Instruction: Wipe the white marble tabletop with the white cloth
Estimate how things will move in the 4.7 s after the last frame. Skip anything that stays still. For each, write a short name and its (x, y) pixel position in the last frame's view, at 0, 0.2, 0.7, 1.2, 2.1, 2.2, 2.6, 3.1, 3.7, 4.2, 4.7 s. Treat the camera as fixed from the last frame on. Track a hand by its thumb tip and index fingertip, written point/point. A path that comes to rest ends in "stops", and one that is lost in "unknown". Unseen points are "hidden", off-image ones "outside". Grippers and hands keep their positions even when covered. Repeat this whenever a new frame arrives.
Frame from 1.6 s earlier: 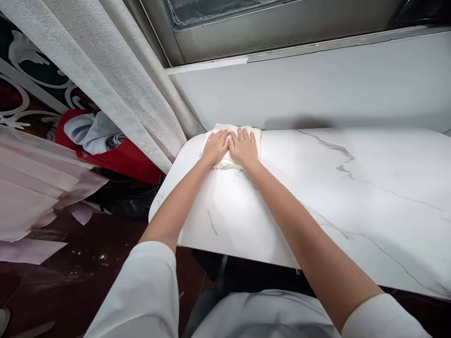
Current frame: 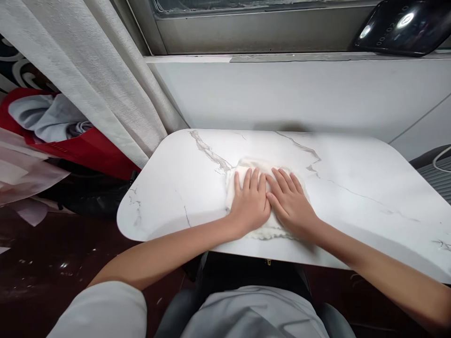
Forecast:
white cloth: (266, 198) (262, 176) (268, 143) (293, 143) (308, 204) (312, 212) (349, 242) (358, 201) (340, 154) (354, 147) (373, 163)
left hand: (267, 194)/(266, 175) (264, 169)/(263, 156) (269, 134)/(270, 129) (295, 135)/(293, 129) (312, 199)/(305, 178) (317, 208)/(309, 185) (359, 240)/(346, 208) (376, 195)/(361, 174) (353, 146)/(344, 137) (365, 139)/(356, 132) (388, 157)/(375, 145)
right hand: (268, 195)/(263, 175) (268, 168)/(264, 155) (274, 134)/(269, 128) (300, 135)/(294, 129) (314, 202)/(309, 177) unknown

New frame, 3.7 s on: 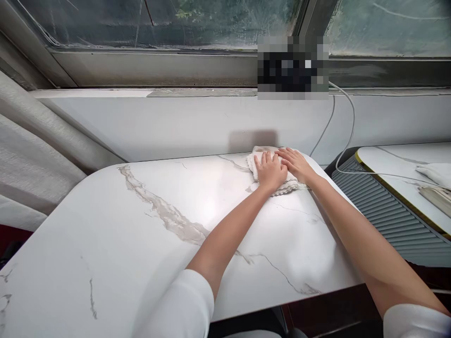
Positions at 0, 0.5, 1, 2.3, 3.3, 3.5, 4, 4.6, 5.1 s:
white cloth: (276, 170) (286, 162) (300, 175) (336, 253) (290, 170) (281, 165) (272, 168) (280, 209) (267, 254)
left hand: (282, 163)/(275, 155) (290, 155)/(284, 149) (307, 169)/(297, 159) (353, 252)/(337, 224) (297, 161)/(292, 153) (289, 156)/(285, 148) (278, 160)/(274, 150) (288, 202)/(282, 183) (277, 249)/(272, 218)
right hand: (282, 159)/(274, 153) (291, 153)/(285, 147) (307, 166)/(297, 157) (351, 245)/(333, 219) (296, 156)/(290, 151) (288, 152)/(282, 147) (279, 157)/(274, 150) (289, 199)/(281, 181) (277, 246)/(271, 216)

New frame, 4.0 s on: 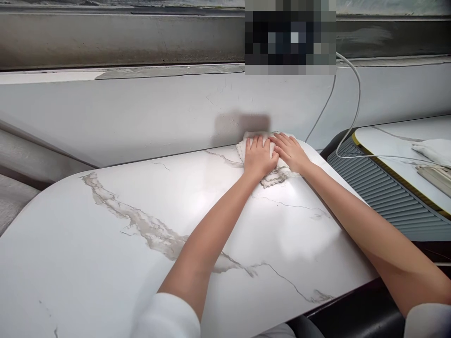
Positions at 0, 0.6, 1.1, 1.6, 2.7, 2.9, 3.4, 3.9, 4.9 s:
white cloth: (268, 160) (280, 206) (272, 263) (241, 234) (204, 166) (196, 170) (195, 212) (182, 312) (149, 197)
left hand: (274, 151)/(268, 139) (289, 199)/(281, 178) (283, 256)/(274, 220) (246, 220)/(241, 195) (196, 152)/(202, 147) (187, 158)/(193, 151) (190, 198)/(195, 183) (175, 298)/(185, 254) (133, 187)/(143, 176)
right hand: (275, 147)/(268, 139) (291, 196)/(279, 175) (282, 253)/(274, 222) (248, 217)/(240, 193) (204, 153)/(202, 146) (196, 159)/(193, 149) (195, 202)/(195, 182) (183, 302)/(179, 258) (141, 190)/(141, 177)

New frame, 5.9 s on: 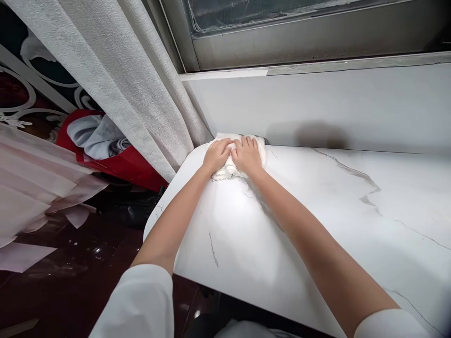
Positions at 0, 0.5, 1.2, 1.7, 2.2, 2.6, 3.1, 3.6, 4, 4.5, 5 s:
white cloth: (235, 157) (219, 183) (190, 240) (198, 192) (211, 159) (219, 151) (234, 156) (232, 186) (235, 234) (278, 269) (277, 184)
left hand: (229, 148)/(234, 143) (211, 173)/(218, 167) (179, 228)/(188, 211) (190, 182)/(196, 172) (206, 150)/(211, 146) (215, 142)/(218, 139) (228, 147)/(233, 143) (225, 179)/(230, 169) (227, 223)/(231, 204) (274, 257)/(273, 228) (274, 174)/(274, 162)
right hand: (235, 150)/(235, 143) (215, 179)/(219, 165) (182, 239)/(183, 212) (192, 188)/(193, 174) (208, 154)/(208, 146) (218, 146)/(216, 139) (234, 152)/(231, 144) (230, 184)/(229, 171) (233, 233)/(230, 208) (281, 269)/(269, 235) (281, 179)/(275, 165)

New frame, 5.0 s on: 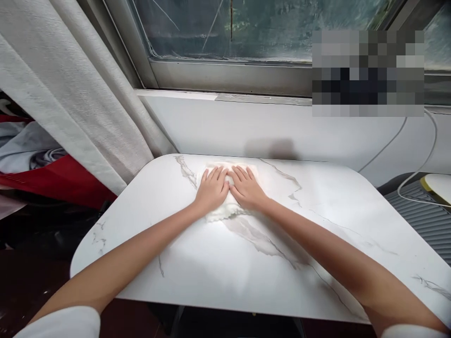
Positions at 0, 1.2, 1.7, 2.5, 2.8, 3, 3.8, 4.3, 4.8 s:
white cloth: (230, 191) (270, 193) (281, 253) (313, 236) (301, 192) (302, 180) (354, 197) (392, 251) (404, 287)
left hand: (225, 181)/(227, 171) (268, 183)/(269, 172) (283, 238)/(281, 214) (321, 228)/(312, 203) (305, 182)/(301, 170) (307, 171)/(303, 161) (363, 191)/(351, 175) (413, 253)/(389, 221) (427, 292)/(400, 248)
right hand: (231, 185)/(227, 173) (271, 189)/(268, 177) (286, 249)/(277, 220) (326, 236)/(311, 209) (305, 186)/(299, 174) (309, 173)/(301, 164) (367, 191)/(352, 178) (413, 254)/(395, 224) (427, 294)/(412, 256)

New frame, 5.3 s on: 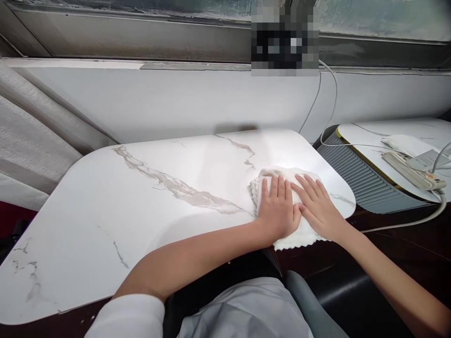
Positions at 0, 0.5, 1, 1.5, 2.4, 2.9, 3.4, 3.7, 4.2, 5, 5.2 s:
white cloth: (292, 207) (256, 173) (246, 145) (235, 145) (236, 199) (211, 239) (178, 202) (178, 171) (176, 150) (133, 161) (123, 178)
left hand: (298, 204)/(287, 182) (263, 164)/(256, 150) (248, 139)/(245, 130) (234, 136)/(232, 128) (236, 193)/(230, 175) (208, 233)/(207, 207) (172, 195)/(172, 177) (175, 165)/(175, 151) (169, 146)/(170, 135) (122, 157)/(127, 145) (113, 172)/(119, 159)
right hand: (298, 204)/(289, 181) (263, 164)/(256, 152) (251, 140)/(246, 131) (239, 136)/(234, 129) (238, 194)/(230, 175) (215, 234)/(204, 208) (179, 196)/(173, 180) (179, 165)/(176, 153) (172, 145)/(171, 136) (124, 160)/(126, 146) (113, 177)/(117, 159)

